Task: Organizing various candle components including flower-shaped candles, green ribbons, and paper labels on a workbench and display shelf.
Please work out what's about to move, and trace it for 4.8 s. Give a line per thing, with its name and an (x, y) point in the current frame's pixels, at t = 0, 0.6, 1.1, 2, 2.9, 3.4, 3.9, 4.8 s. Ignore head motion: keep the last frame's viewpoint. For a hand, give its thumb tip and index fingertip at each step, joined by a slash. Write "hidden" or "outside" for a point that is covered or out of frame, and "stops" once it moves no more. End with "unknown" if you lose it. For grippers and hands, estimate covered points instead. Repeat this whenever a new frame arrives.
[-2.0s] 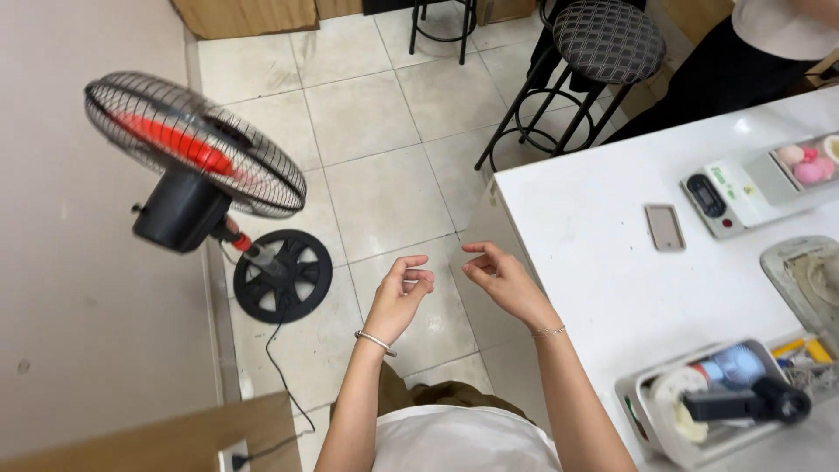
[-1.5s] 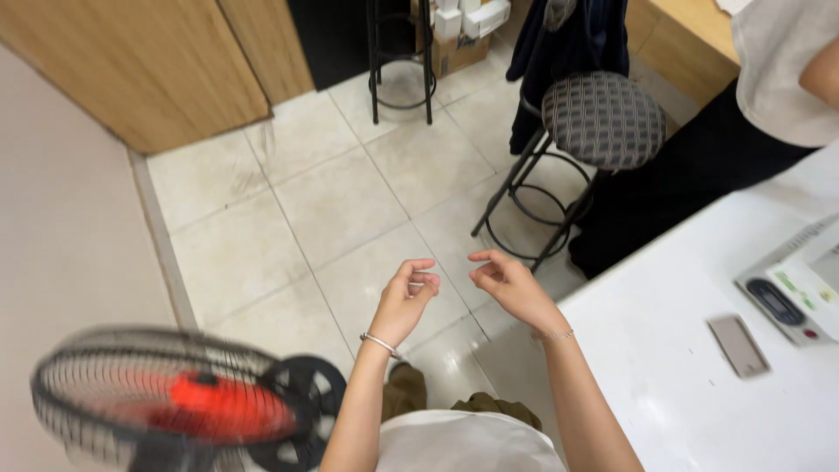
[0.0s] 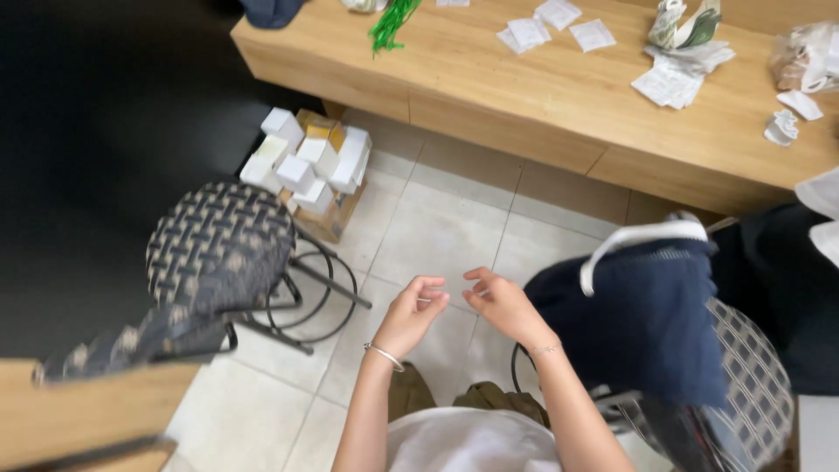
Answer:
printed paper label stack: (452, 3) (452, 3) (452, 3) outside (467, 69) (500, 60) (523, 43) (502, 37)
printed paper label: (528, 31) (528, 31) (528, 31) (526, 40) (508, 56) (507, 69) (510, 77) (517, 47)
left hand: (446, 298)/(442, 283) (459, 126)/(452, 121) (446, 79)/(436, 73) (459, 8)/(455, 11) (458, 74)/(456, 70) (495, 54)/(494, 61) (516, 54)/(507, 47) (503, 50)/(499, 57)
right hand: (466, 294)/(468, 278) (526, 125)/(538, 122) (533, 62)/(543, 63) (512, 53)/(517, 46) (506, 60)/(525, 20) (517, 66)/(521, 62) (547, 29)/(537, 37) (528, 54)/(527, 58)

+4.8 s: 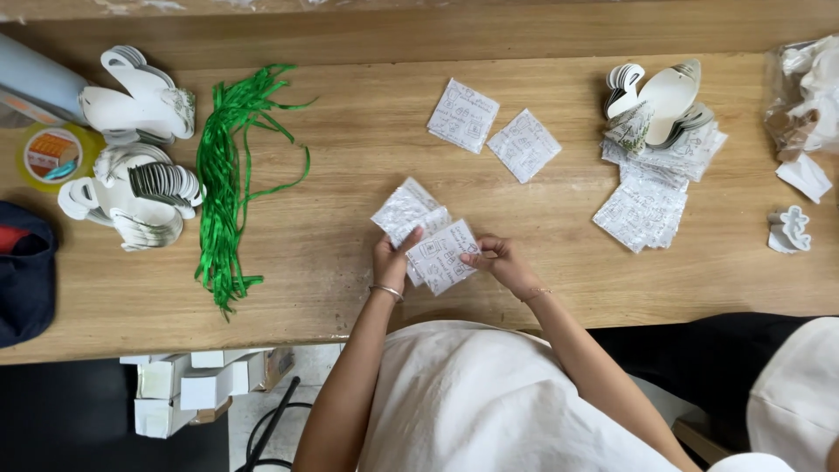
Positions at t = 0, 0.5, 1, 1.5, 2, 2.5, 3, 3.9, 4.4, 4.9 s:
printed paper label stack: (412, 218) (406, 208) (434, 243) (440, 260) (434, 254) (433, 250) (435, 261) (443, 255) (455, 249) (552, 230)
printed paper label: (444, 256) (474, 238) (447, 269) hidden hidden hidden hidden hidden hidden hidden
printed paper label: (463, 115) (463, 115) (463, 115) (512, 98) (481, 199) (442, 259) hidden hidden hidden hidden
printed paper label: (524, 146) (524, 146) (524, 146) (524, 146) (524, 146) (524, 146) (524, 146) (538, 157) (493, 215) hidden
left hand: (419, 231)/(415, 227) (401, 224)/(401, 219) (437, 262)/(435, 253) (441, 275)/(431, 257) (442, 272)/(438, 260) (432, 264)/(425, 260) (431, 272)/(426, 269) (432, 266)/(423, 258) (433, 254)/(433, 241) (500, 252)/(494, 238)
right hand: (464, 258)/(463, 258) (496, 240)/(494, 225) (448, 254)/(457, 240) (492, 143)/(499, 112) (495, 190)/(495, 179) (450, 241)/(457, 235) (463, 151)/(461, 133) (521, 198)/(528, 182) (512, 226)/(504, 215) (523, 251)/(555, 210)

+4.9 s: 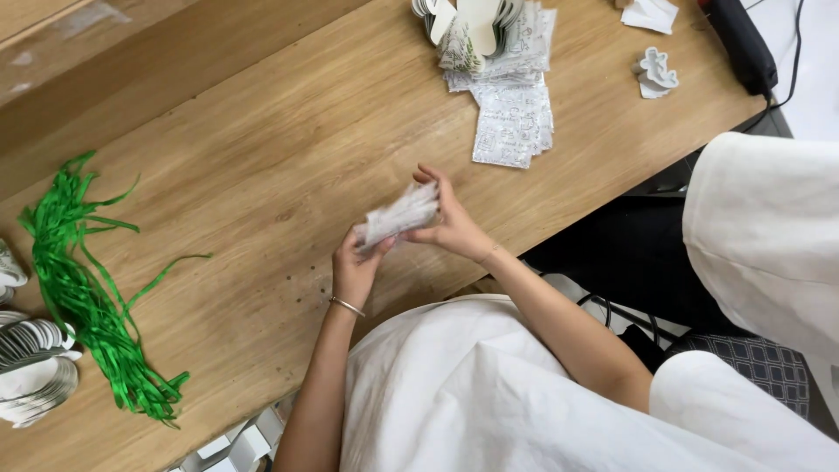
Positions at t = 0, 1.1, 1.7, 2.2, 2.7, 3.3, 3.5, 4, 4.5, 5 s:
printed paper label stack: (400, 215) (516, 125) (514, 163) (469, 181) (496, 156) (516, 50) (505, 42) (486, 55) (481, 101) (500, 116)
pile of printed paper labels: (514, 59) (514, 59) (514, 59) (514, 59) (514, 59) (514, 59) (514, 59) (473, 19) (471, 62) hidden
stack of flower-shaped paper cutouts: (468, 24) (468, 24) (468, 24) (468, 24) (468, 24) (442, 7) (389, 16) (395, 28) stops
left hand: (390, 240)/(379, 228) (505, 144)/(479, 136) (508, 183)/(456, 137) (470, 211)/(446, 165) (495, 160)/(481, 139) (464, 57)/(429, 26) (424, 64)/(390, 43) (474, 61)/(423, 52) (487, 126)/(459, 98) (503, 149)/(473, 95)
right hand: (404, 233)/(418, 177) (517, 129)/(553, 107) (520, 185)/(520, 169) (470, 204)/(491, 140) (509, 147)/(506, 137) (530, 40)/(536, 44) (517, 30)/(532, 34) (498, 50)/(535, 25) (494, 113)/(505, 76) (512, 136)/(521, 84)

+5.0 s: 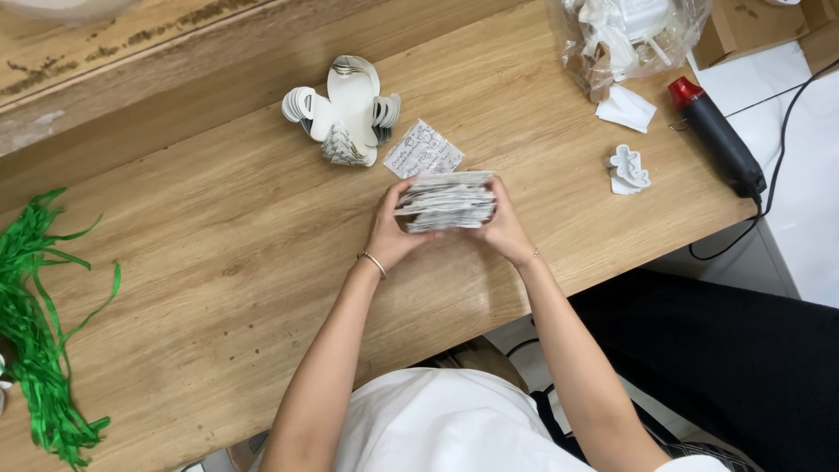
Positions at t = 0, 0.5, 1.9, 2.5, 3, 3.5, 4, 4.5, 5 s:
printed paper label stack: (446, 202) (444, 206) (454, 235) (456, 247) (453, 241) (428, 253) (343, 280) (342, 283) (282, 325)
printed paper label: (422, 151) (422, 151) (422, 151) (422, 151) (422, 151) (419, 161) (401, 202) (347, 298) hidden
left hand: (446, 235)/(420, 179) (441, 242)/(396, 165) (447, 246)/(435, 225) (456, 273)/(441, 228) (449, 255)/(440, 231) (431, 260)/(418, 248) (344, 279)/(305, 280) (342, 290)/(313, 281) (285, 342)/(229, 314)
right hand: (456, 224)/(471, 173) (451, 243)/(469, 176) (451, 258)/(475, 202) (509, 230)/(485, 206) (421, 264)/(438, 213) (439, 149)/(460, 129) (404, 198)/(406, 189) (350, 285)/(374, 233) (298, 323)/(286, 295)

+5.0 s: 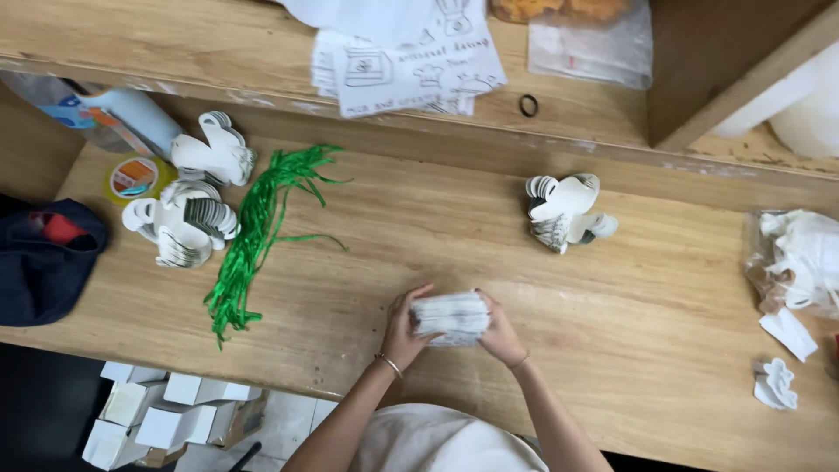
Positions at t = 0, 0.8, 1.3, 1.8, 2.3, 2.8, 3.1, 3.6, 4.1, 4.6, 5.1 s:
printed paper label stack: (450, 319) (405, 263) (424, 94) outside (362, 50) (371, 15) (351, 19) (365, 40) (366, 51) (380, 39) (391, 62)
left hand: (448, 333)/(429, 286) (367, 274)/(341, 156) (309, 30)/(329, 8) outside outside outside (324, 2)/outside (361, 73)/outside (355, 87)/outside outside (361, 39)/outside
right hand: (457, 325)/(459, 300) (454, 257)/(464, 219) (483, 68)/(465, 52) outside (407, 26)/outside outside (401, 4)/outside outside outside/(440, 16) outside/(437, 3) outside/(448, 12)

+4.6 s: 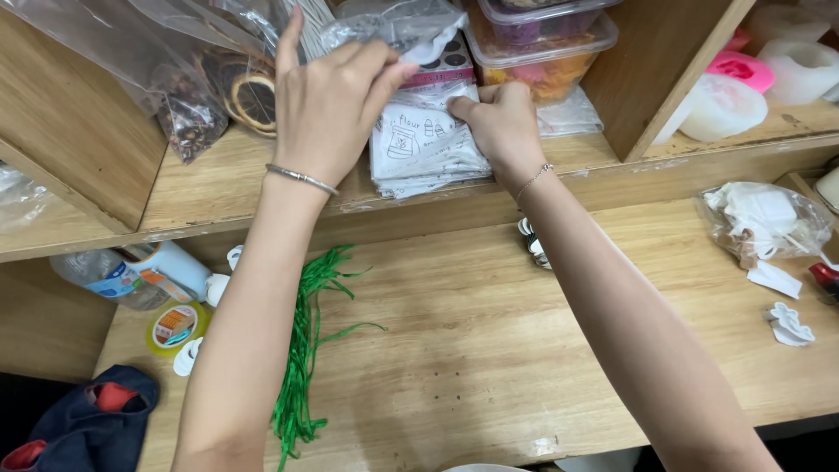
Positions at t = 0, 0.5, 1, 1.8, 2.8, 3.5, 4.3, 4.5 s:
printed paper label stack: (426, 142) (433, 155) (453, 150) (453, 150) (453, 150) hidden hidden hidden
stack of flower-shaped paper cutouts: (532, 244) (532, 244) (532, 244) (532, 244) (532, 335) outside outside (71, 453)
clear plastic bag of wicks: (396, 26) (409, 63) (424, 91) hidden hidden hidden hidden hidden
left hand: (419, 76)/(394, 72) (424, 144)/(408, 122) (425, 143)/(409, 119) (482, 428)/(470, 415) (471, 407)/(436, 404) outside (190, 471)/(189, 458) (177, 444)/(178, 437)
right hand: (450, 100)/(451, 112) (459, 97)/(457, 115) (592, 142)/(581, 131) (589, 261)/(609, 261) (536, 317)/(532, 312) outside/(354, 453) (343, 452)/(335, 441) (335, 456)/(332, 445)

